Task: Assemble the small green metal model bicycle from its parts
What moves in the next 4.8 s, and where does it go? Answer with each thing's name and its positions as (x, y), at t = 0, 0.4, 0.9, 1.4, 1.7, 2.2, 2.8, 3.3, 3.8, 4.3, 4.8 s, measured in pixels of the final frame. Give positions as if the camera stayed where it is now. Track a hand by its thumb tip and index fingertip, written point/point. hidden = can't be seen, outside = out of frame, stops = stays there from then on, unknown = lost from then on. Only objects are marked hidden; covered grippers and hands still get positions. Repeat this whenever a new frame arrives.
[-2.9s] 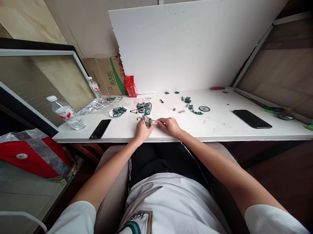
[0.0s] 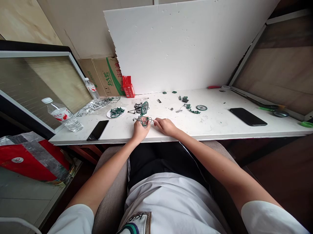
small black screwdriver: (155, 121) (154, 121) (154, 119) (155, 117) (157, 115) (158, 117) (159, 114) (164, 117) stops
left hand: (150, 122)/(149, 118) (150, 121)/(149, 118) (148, 118)/(148, 117) (145, 116)/(146, 116) (150, 118)/(148, 118) (154, 120)/(153, 123) stops
right hand: (154, 122)/(155, 125) (154, 122)/(155, 125) (155, 120)/(155, 124) (156, 118)/(156, 123) (155, 119)/(158, 122) (156, 121)/(158, 122) (160, 114)/(159, 120) (165, 116)/(166, 118) (165, 117)/(166, 119) (165, 116)/(172, 109) (172, 109)/(172, 106)

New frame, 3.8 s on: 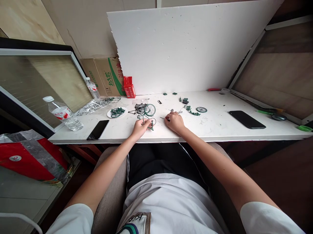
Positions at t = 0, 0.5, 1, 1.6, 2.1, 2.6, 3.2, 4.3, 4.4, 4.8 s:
tiny metal bicycle fitting: (172, 110) (172, 111) (171, 111) (162, 113) (154, 121) stops
right hand: (166, 118)/(166, 120) (166, 117)/(172, 110) (172, 110)/(172, 108) (162, 114)/(161, 113) (155, 121)/(155, 121) (154, 122)/(156, 118) (155, 121)/(156, 121) stops

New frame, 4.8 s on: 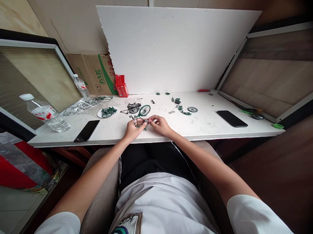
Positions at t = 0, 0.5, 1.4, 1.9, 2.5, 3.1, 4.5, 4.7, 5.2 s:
right hand: (148, 120)/(148, 121) (148, 122)/(147, 123) (148, 123)/(147, 124) (148, 123)/(148, 122) (149, 123)/(145, 122) (149, 124)/(146, 123) (149, 123)/(146, 122) (150, 122)/(147, 121) (177, 114)/(176, 106)

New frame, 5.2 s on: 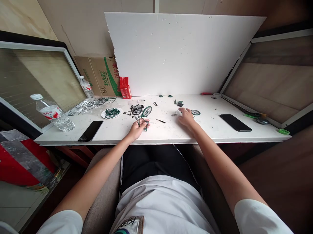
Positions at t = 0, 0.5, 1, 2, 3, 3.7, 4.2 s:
green model bicycle rear rack: (183, 112) (183, 114) (183, 113) (181, 112) (179, 109) (162, 115) (146, 124)
right hand: (179, 117)/(178, 109) (181, 116)/(179, 111) (179, 114)/(183, 113) (178, 115)/(183, 116) (181, 111)/(181, 111) (166, 112)/(161, 111) (149, 122)/(149, 121)

